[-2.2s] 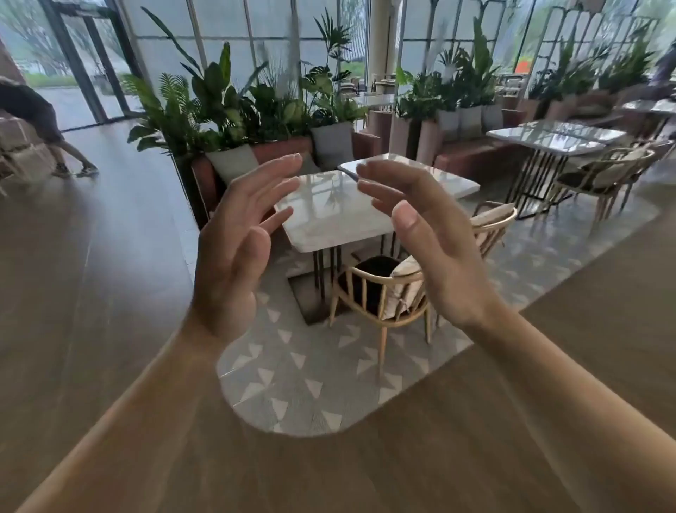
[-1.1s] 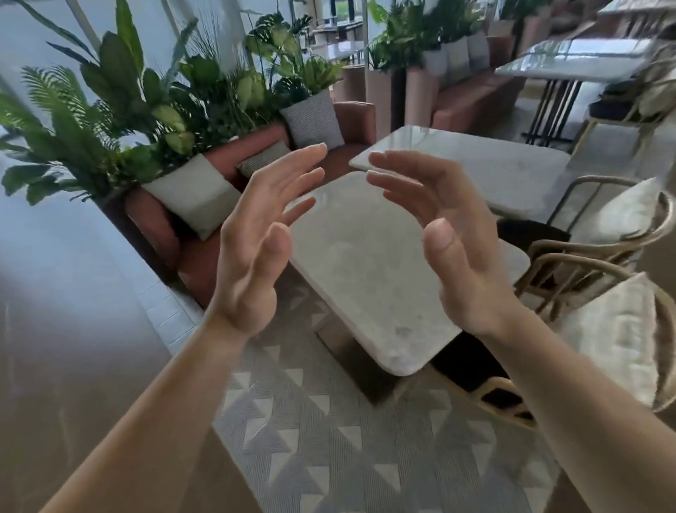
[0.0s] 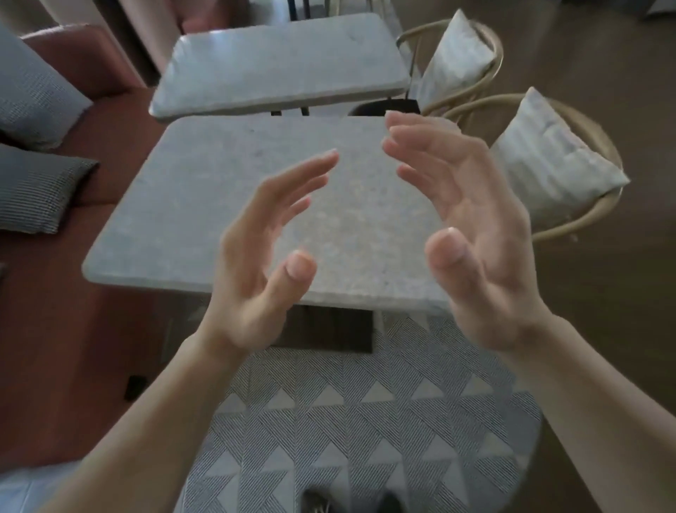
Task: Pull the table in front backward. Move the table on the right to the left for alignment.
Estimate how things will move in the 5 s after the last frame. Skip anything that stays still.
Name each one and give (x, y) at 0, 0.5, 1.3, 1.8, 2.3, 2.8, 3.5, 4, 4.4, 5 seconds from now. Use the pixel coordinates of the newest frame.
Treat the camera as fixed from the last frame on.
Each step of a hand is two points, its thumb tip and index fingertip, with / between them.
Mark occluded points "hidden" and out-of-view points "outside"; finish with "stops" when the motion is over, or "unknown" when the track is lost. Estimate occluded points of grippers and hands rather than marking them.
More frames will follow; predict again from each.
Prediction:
gray marble table: (296, 196) (296, 196) (317, 202) (309, 190) (294, 176) (297, 175) (294, 180) stops
left hand: (319, 228)/(336, 163) (335, 301)/(332, 248) (280, 301)/(276, 247) (294, 280)/(287, 234) (306, 263)/(293, 216) (306, 259)/(293, 216) outside outside outside outside
right hand: (436, 206)/(394, 138) (370, 294)/(371, 243) (329, 302)/(345, 261) (343, 280)/(356, 243) (350, 254)/(352, 210) (350, 252)/(351, 209) outside outside outside outside

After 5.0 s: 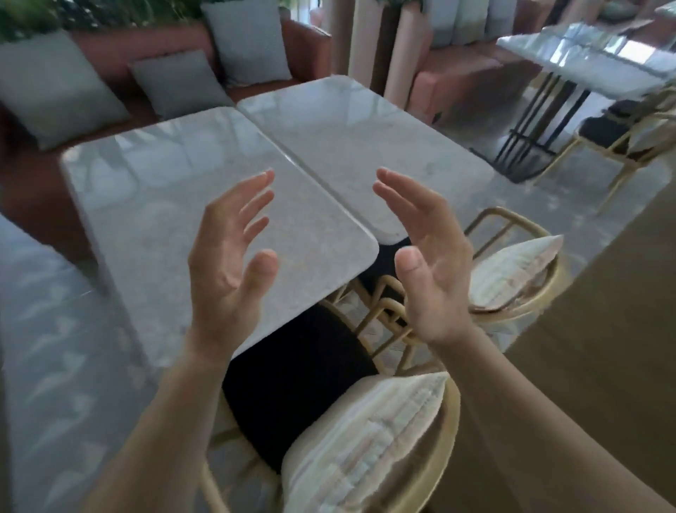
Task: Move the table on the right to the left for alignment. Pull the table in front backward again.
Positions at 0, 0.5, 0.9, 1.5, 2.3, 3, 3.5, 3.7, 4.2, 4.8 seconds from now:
gray marble table: (201, 217) (201, 217) (201, 217) (225, 226) (228, 223) (241, 232) (248, 213) (248, 213) (248, 213) hidden
left hand: (272, 233)/(268, 172) (341, 250)/(291, 209) (289, 260)/(295, 261) (228, 308)/(232, 332) (224, 299)/(225, 323) (235, 313)/(239, 332) (371, 237)/(332, 203) (471, 176)/(430, 118) outside outside
right hand: (399, 223)/(387, 179) (413, 209)/(373, 183) (350, 239)/(351, 241) (329, 250)/(326, 261) (322, 245)/(317, 254) (332, 257)/(329, 266) (408, 207)/(365, 196) unknown

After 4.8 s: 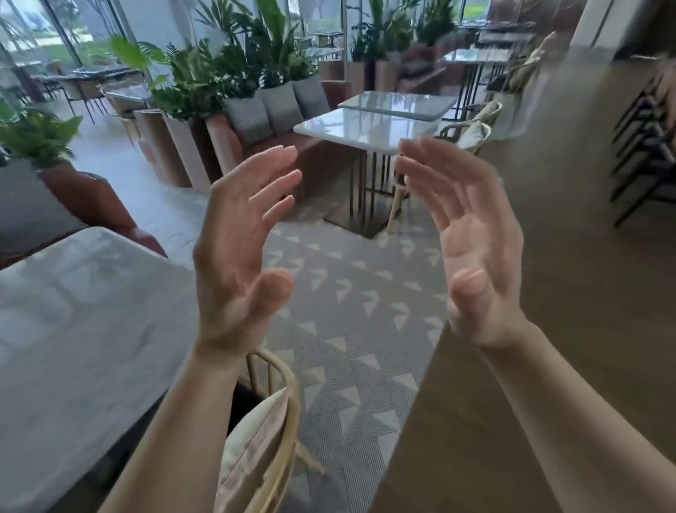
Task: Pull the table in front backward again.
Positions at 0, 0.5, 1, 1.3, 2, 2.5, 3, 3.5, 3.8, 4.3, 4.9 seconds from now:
left hand: (290, 253)/(291, 156) (421, 80)/(407, 62) (422, 42)/(410, 36) (382, 43)/(374, 35) (345, 57)/(345, 52) (330, 97)/(334, 95) (337, 138)/(346, 128) (339, 141)/(346, 133) (344, 140)/(350, 130) (356, 140)/(359, 131) (360, 140)/(362, 131)
right hand: (445, 241)/(416, 151) (480, 86)/(467, 71) (463, 40)/(453, 35) (416, 42)/(412, 37) (365, 54)/(367, 55) (340, 93)/(351, 94) (344, 140)/(362, 136) (346, 142)/(363, 140) (352, 143)/(368, 137) (363, 140)/(378, 136) (368, 142)/(381, 135)

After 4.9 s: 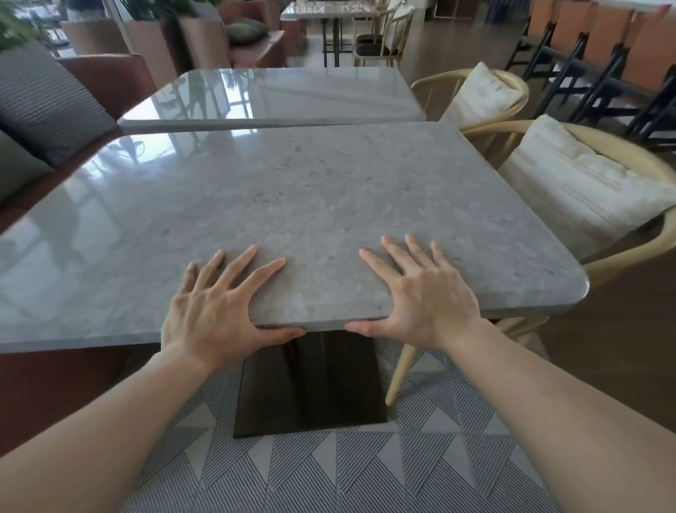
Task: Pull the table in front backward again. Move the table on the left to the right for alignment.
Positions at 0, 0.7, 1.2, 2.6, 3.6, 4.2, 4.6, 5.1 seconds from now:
gray marble table: (290, 212) (285, 218) (285, 218) (305, 211) (278, 218) (277, 213) (291, 219) (291, 219)
left hand: (302, 330)/(278, 252) outside outside (526, 189)/(468, 183) (490, 202)/(435, 194) (486, 196)/(431, 191) (578, 58)/(500, 93) unknown
right hand: (347, 326)/(365, 247) outside outside (520, 186)/(459, 178) (485, 196)/(428, 190) (477, 196)/(422, 188) (559, 29)/(484, 63) outside

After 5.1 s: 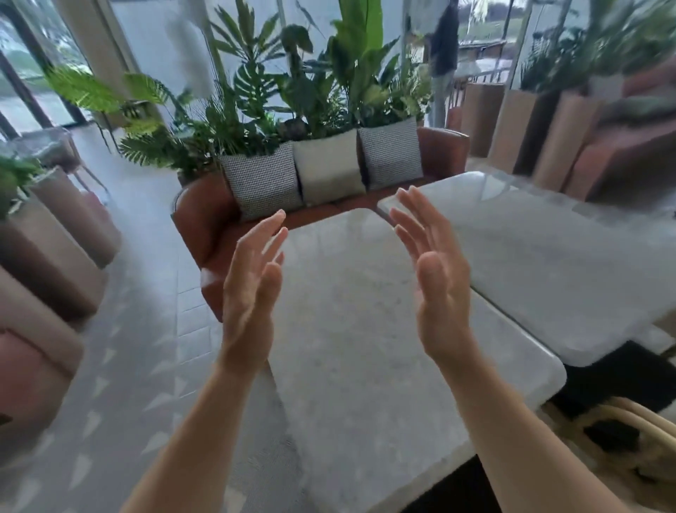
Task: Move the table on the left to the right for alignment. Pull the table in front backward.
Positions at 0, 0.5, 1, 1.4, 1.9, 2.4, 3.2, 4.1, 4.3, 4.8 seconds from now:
gray marble table: (386, 338) (386, 338) (386, 338) (386, 338) (401, 329) (419, 339) (423, 375) (423, 375) (358, 245) (358, 239)
left hand: (273, 253)/(279, 210) (119, 181)/(165, 151) (168, 205)/(206, 191) (234, 290)/(264, 262) (248, 296)/(279, 276) (251, 290)/(279, 269) (270, 185)/(284, 180) (348, 204)/(354, 199) (356, 212)/(363, 217) (358, 216)/(362, 222)
right hand: (422, 243)/(402, 196) (203, 176)/(262, 156) (178, 220)/(232, 206) (235, 298)/(285, 290) (254, 305)/(293, 306) (258, 300)/(295, 298) (264, 197)/(294, 191) (347, 203)/(352, 201) (355, 208)/(357, 214) (350, 202)/(359, 221)

